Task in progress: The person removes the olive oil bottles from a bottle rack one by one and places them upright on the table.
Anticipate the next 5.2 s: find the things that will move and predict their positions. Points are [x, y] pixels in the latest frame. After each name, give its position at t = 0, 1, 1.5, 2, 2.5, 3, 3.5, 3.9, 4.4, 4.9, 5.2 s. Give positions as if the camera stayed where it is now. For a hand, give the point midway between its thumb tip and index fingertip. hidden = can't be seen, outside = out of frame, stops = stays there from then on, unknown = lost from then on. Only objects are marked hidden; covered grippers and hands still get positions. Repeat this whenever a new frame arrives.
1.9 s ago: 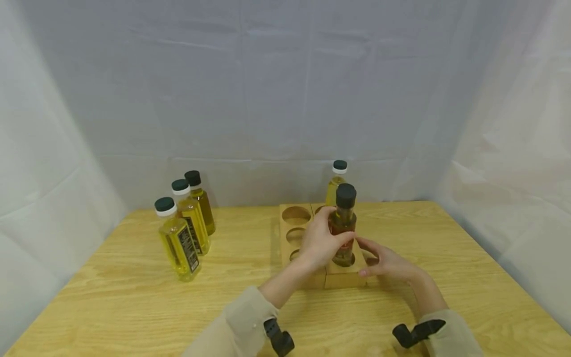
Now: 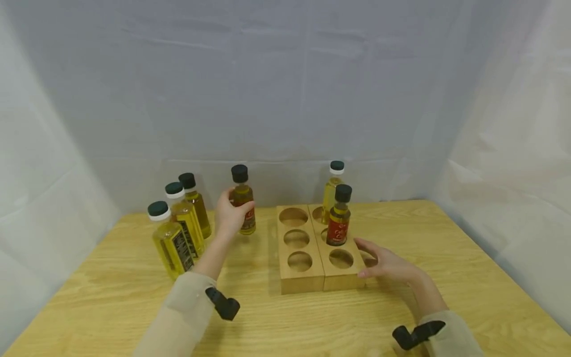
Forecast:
red-label olive oil bottle with black cap: [243, 201] [230, 206] stops
left hand: [239, 194] [226, 199] [225, 199] [222, 201] [226, 203] [249, 198] [284, 200] [308, 206] [326, 209] [330, 213] [332, 214]

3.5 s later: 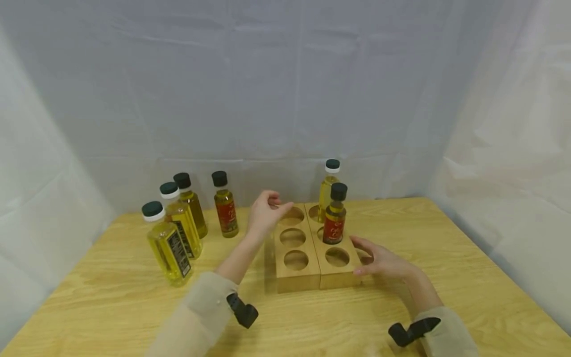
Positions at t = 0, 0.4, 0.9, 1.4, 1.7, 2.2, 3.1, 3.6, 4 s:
red-label olive oil bottle with black cap: [335, 215] [335, 215] [335, 215] [335, 215] [335, 215] [334, 215] [323, 204] [308, 201] [286, 201]
left hand: [280, 199] [304, 205] [322, 208] [326, 212] [328, 213] [327, 213] [318, 198] [302, 194] [281, 194]

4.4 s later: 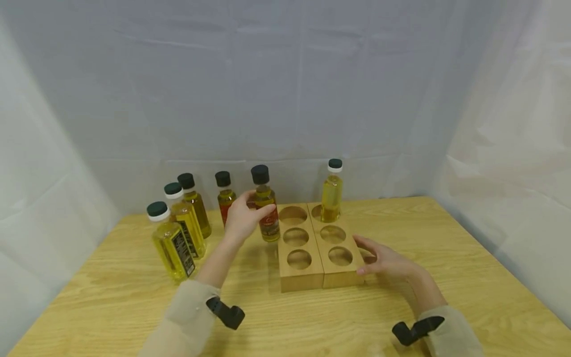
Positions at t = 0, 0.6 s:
red-label olive oil bottle with black cap: [266, 204] [247, 212]
left hand: [260, 197] [241, 203]

